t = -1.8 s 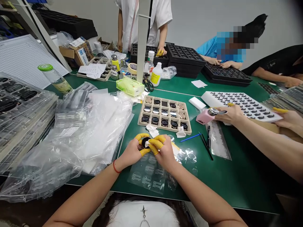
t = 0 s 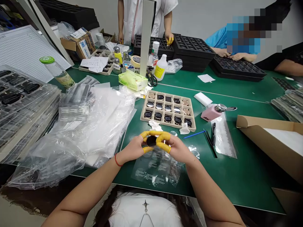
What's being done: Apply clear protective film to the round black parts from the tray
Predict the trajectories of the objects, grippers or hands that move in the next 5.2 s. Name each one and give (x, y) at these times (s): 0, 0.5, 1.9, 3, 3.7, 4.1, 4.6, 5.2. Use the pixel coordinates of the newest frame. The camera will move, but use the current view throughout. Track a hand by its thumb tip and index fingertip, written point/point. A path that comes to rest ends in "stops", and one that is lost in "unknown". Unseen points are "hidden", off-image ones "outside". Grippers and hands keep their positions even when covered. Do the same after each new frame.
round black part: (151, 141) (152, 142) (153, 142) (150, 145) (153, 142) (152, 145) (152, 142) (161, 95)
clear protective film sheet: (156, 165) (156, 167) (156, 167) (151, 171) stops
left hand: (156, 149)/(157, 135) (157, 150)/(158, 136) (157, 151)/(158, 137) (156, 151)/(157, 138) (156, 149)/(158, 137) (156, 150)/(157, 138) (156, 149)/(156, 136) (136, 125)/(136, 117)
right hand: (158, 144)/(159, 146) (156, 139)/(156, 140) (158, 140)/(157, 141) (156, 144)/(152, 143) (157, 148)/(152, 144) (160, 147)/(153, 143) (171, 133)/(171, 127) (163, 96)/(163, 93)

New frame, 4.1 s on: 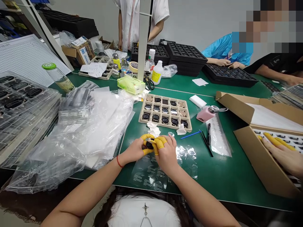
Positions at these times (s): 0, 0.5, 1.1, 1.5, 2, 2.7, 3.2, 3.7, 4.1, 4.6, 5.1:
round black part: (150, 144) (149, 141) (158, 98) (165, 100) stops
round black part: (150, 98) (150, 98) (150, 98) (150, 98) (149, 98) (146, 136) (151, 146) (149, 144) (147, 137) (147, 138) (141, 130)
small white wiping cloth: (154, 131) (154, 131) (154, 131) (154, 131) (154, 131) (154, 131) (154, 131) (154, 131) (147, 142) (145, 141) (157, 129)
clear protective film sheet: (151, 170) (151, 170) (151, 170) (151, 170) (151, 170) (151, 170) (151, 170) (151, 170) (151, 170) (151, 170) (152, 154)
left hand: (154, 150)/(155, 138) (154, 149)/(154, 137) (135, 126)/(134, 119) (140, 128)/(140, 123) (144, 130)/(144, 123) (152, 143)/(153, 128) (157, 151)/(159, 134) (153, 152)/(154, 138) (151, 146)/(152, 134) (150, 147)/(152, 135) (146, 135)/(141, 125)
right hand: (158, 147)/(151, 143) (168, 133)/(168, 128) (159, 99)/(160, 96) (168, 99)/(167, 98) (149, 99)/(151, 98) (154, 137)/(149, 138) (154, 143)/(154, 143) (161, 136)/(159, 133) (150, 142)/(149, 142) (148, 143)/(145, 143) (160, 138)/(159, 132)

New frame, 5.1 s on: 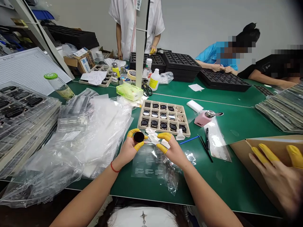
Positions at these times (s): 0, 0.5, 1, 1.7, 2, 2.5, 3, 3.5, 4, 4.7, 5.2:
round black part: (139, 137) (140, 140) (141, 140) (149, 148) (149, 149) (149, 148) (149, 148) (149, 149) (149, 149) (149, 149) (149, 147)
clear protective film sheet: (151, 161) (153, 157) (156, 155) (154, 166) (154, 166) (154, 167) (154, 167) (154, 167) (155, 167) (155, 167) (153, 172)
left hand: (145, 141)/(140, 131) (144, 146)/(141, 134) (145, 146)/(143, 134) (153, 156)/(153, 143) (154, 156)/(154, 143) (153, 156)/(154, 143) (154, 156)/(154, 143) (153, 156)/(153, 143) (153, 156)/(153, 143) (153, 156)/(153, 143) (152, 155)/(151, 141)
right hand: (159, 144)/(158, 137) (162, 140)/(159, 137) (165, 141)/(166, 143) (153, 145)/(152, 145) (153, 145)/(152, 145) (154, 145)/(153, 146) (154, 145)/(153, 147) (155, 145)/(153, 147) (154, 146)/(153, 147) (155, 146)/(154, 147) (164, 142)/(164, 140)

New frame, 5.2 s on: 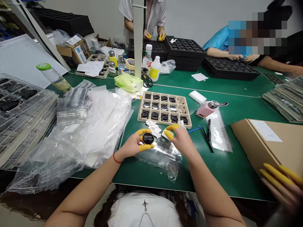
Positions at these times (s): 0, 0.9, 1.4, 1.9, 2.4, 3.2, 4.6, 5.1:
round black part: (148, 138) (149, 138) (149, 142) (150, 140) (149, 138) (167, 102) (147, 96) (147, 96)
left hand: (152, 146)/(151, 133) (153, 147)/(154, 135) (154, 147)/(154, 135) (155, 148)/(154, 134) (153, 146)/(152, 135) (151, 141)/(149, 128) (154, 142)/(155, 134) (153, 138)/(152, 132)
right hand: (165, 133)/(164, 131) (156, 145)/(150, 142) (157, 143)/(151, 141) (160, 135)/(153, 134) (159, 148)/(148, 147) (167, 104)/(168, 102) (180, 99)/(182, 99) (173, 103)/(174, 99)

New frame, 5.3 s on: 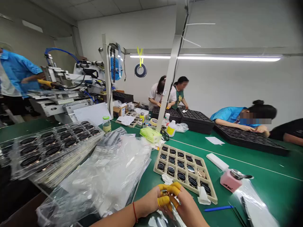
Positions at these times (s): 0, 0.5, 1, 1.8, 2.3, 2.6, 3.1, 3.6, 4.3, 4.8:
round black part: (169, 195) (167, 201) (168, 196) (164, 195) (166, 189) (164, 186) (171, 199) (171, 200) (171, 201) (170, 199)
small white wiping cloth: (172, 186) (171, 183) (170, 180) (163, 195) (181, 194) hidden hidden hidden hidden (181, 197)
clear protective film sheet: outside outside outside outside outside (173, 216) outside outside outside outside
left hand: (173, 202)/(176, 193) (179, 223)/(178, 198) (173, 210)/(170, 192) (169, 207)/(169, 190) (171, 200)/(167, 186) (168, 196)/(165, 183) (175, 211)/(173, 193) (176, 214)/(174, 195) (176, 214)/(174, 196) (176, 213)/(173, 194)
right hand: (171, 194)/(166, 193) (172, 203)/(171, 203) (174, 189)/(172, 191) (167, 197)/(164, 196) (184, 189)/(183, 181) (181, 197)/(179, 197) (178, 195)/(178, 198) (176, 198)/(175, 200) (178, 197)/(177, 197) (195, 202)/(193, 205)

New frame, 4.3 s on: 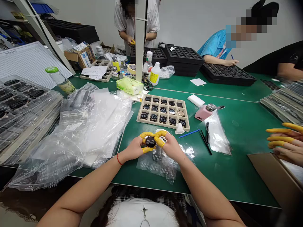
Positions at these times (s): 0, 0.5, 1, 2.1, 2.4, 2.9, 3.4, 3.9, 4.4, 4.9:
round black part: (150, 142) (149, 141) (147, 139) (182, 102) (180, 103) stops
round black part: (181, 113) (181, 113) (181, 113) (181, 113) (181, 113) (181, 112) (151, 142) (144, 138) stops
small white wiping cloth: hidden (160, 136) (160, 136) (160, 136) (160, 136) (160, 136) (160, 136) (160, 136) (156, 135) (150, 137)
left hand: (154, 149)/(154, 137) (154, 148)/(153, 135) (152, 146)/(151, 134) (150, 140)/(150, 131) (151, 140)/(150, 133) (152, 140)/(152, 133) (154, 149)/(154, 133) (149, 147)/(150, 133) (152, 147)/(151, 134) (151, 146)/(151, 134)
right hand: (157, 137)/(156, 137) (171, 136)/(170, 138) (155, 138)/(151, 138) (184, 101)/(185, 99) (184, 102)/(183, 102) (180, 112)/(182, 110) (156, 143)/(152, 141) (166, 142)/(165, 141) (159, 132)/(157, 131) (151, 142)/(145, 139)

